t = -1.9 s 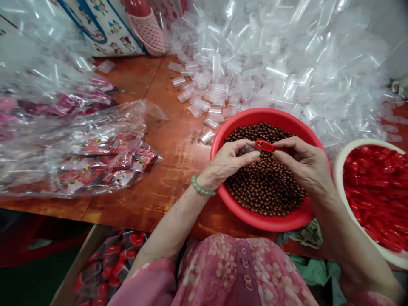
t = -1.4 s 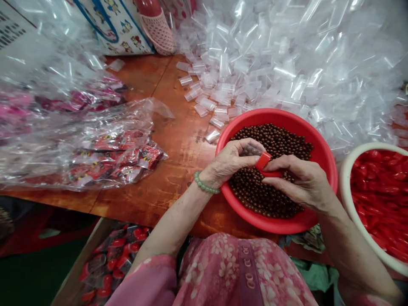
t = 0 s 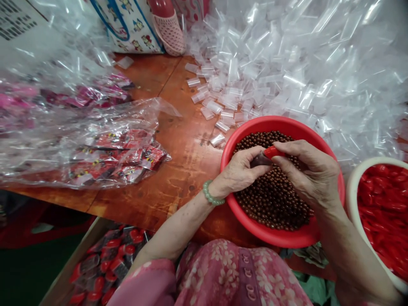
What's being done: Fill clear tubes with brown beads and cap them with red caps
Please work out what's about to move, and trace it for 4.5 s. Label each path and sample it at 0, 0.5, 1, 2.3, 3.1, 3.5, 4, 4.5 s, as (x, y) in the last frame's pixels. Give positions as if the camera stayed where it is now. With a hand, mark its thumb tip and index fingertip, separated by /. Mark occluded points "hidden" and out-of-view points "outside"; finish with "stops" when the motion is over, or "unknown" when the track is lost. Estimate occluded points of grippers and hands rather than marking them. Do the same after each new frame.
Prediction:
red cap: (272, 152) (263, 148) (259, 150) hidden hidden hidden hidden hidden
clear plastic tube: (217, 140) (217, 140) (217, 140) (217, 140) (216, 143) (258, 175) (265, 159) (264, 159)
left hand: (274, 169)/(272, 165) (279, 162)/(268, 164) (279, 163)/(267, 167) (111, 254)/(105, 252) (215, 138)/(216, 139) (256, 179)/(254, 160) (250, 158)/(243, 143) (240, 149)/(237, 137)
right hand: (272, 159)/(268, 148) (251, 175)/(259, 138) (251, 168)/(255, 140) (254, 182)/(253, 158) (261, 166)/(258, 161) (259, 188)/(244, 158) (261, 167)/(259, 158) (256, 166)/(253, 165)

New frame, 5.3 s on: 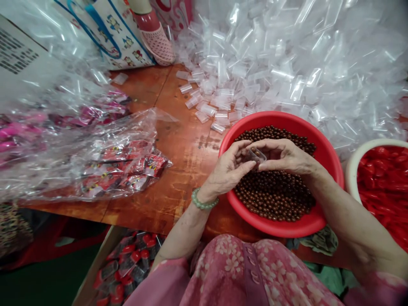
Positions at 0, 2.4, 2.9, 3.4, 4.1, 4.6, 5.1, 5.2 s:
red cap: hidden hidden (296, 150) (263, 155) (274, 153) (259, 159) (259, 148) (258, 148)
left hand: (257, 164)/(254, 144) (262, 165)/(260, 146) (269, 160)/(256, 155) (266, 158)/(257, 152) (266, 162)/(263, 156) (268, 161)/(260, 155) (265, 165)/(267, 159) (264, 165)/(267, 160)

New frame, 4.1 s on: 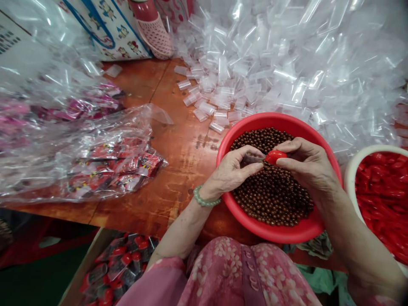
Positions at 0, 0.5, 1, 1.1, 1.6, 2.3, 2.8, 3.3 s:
red cap: (275, 157) (260, 163) (260, 151) (259, 152) (260, 155) (261, 153) (253, 150) (260, 153)
left hand: (267, 166)/(264, 160) (269, 166)/(261, 159) (266, 170)/(268, 163) (265, 169)/(268, 164) (262, 170)/(264, 167) (264, 169)/(265, 164) (270, 162)/(259, 165) (279, 169)/(267, 170)
right hand: (274, 161)/(280, 152) (261, 170)/(257, 165) (261, 157)/(261, 151) (261, 158)/(262, 152) (259, 161)/(261, 155) (261, 159)/(262, 153) (245, 179)/(250, 145) (250, 172)/(254, 147)

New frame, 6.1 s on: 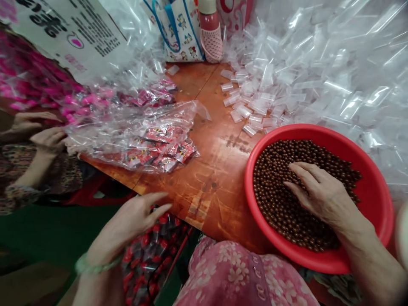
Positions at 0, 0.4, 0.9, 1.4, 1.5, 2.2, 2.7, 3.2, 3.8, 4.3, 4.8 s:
clear plastic tube: hidden hidden (225, 119) (275, 161) (281, 161) (279, 164) (280, 171) (294, 171) (316, 172) (314, 162) (308, 159)
clear plastic tube: hidden hidden hidden (292, 163) (297, 164) (287, 186) (306, 184) (314, 184) (327, 184) (319, 177) (314, 174)
left hand: (175, 203)/(174, 198) (239, 100)/(233, 93) (231, 123)/(228, 113) (282, 171)/(293, 132) (288, 172)/(302, 140) (276, 169)/(286, 164) (272, 169)/(283, 160) (280, 180)/(282, 187) (322, 189)/(322, 171) (323, 182)/(321, 160) (318, 167)/(322, 151)
right hand: (288, 183)/(288, 167) (291, 179)/(290, 169) (294, 178)/(292, 169) (285, 171)/(282, 154) (288, 169)/(284, 160) (301, 193)/(287, 187) (312, 185)/(307, 183) (309, 192)/(303, 195) (317, 192)/(313, 176) (312, 185)/(308, 172) (311, 178)/(305, 171)

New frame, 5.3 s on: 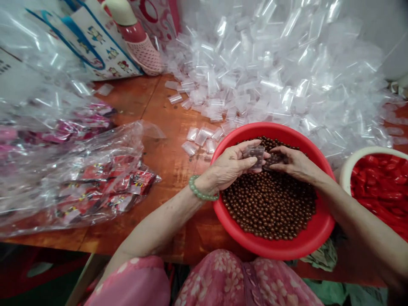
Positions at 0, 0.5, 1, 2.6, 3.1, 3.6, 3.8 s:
clear plastic tube: (254, 156) (251, 156) (252, 171) (255, 178) (252, 177) (251, 171) (242, 169)
clear plastic tube: (275, 159) (269, 161) (269, 170) (270, 169) (267, 169) (270, 167) (269, 164)
left hand: (264, 161)/(265, 145) (264, 168)/(262, 156) (275, 185)/(272, 173) (262, 200)/(268, 171) (259, 198)/(264, 168) (261, 187)/(260, 166) (260, 178)/(253, 162)
right hand: (268, 164)/(267, 154) (277, 162)/(270, 149) (268, 176)/(261, 168) (347, 199)/(355, 205) unknown

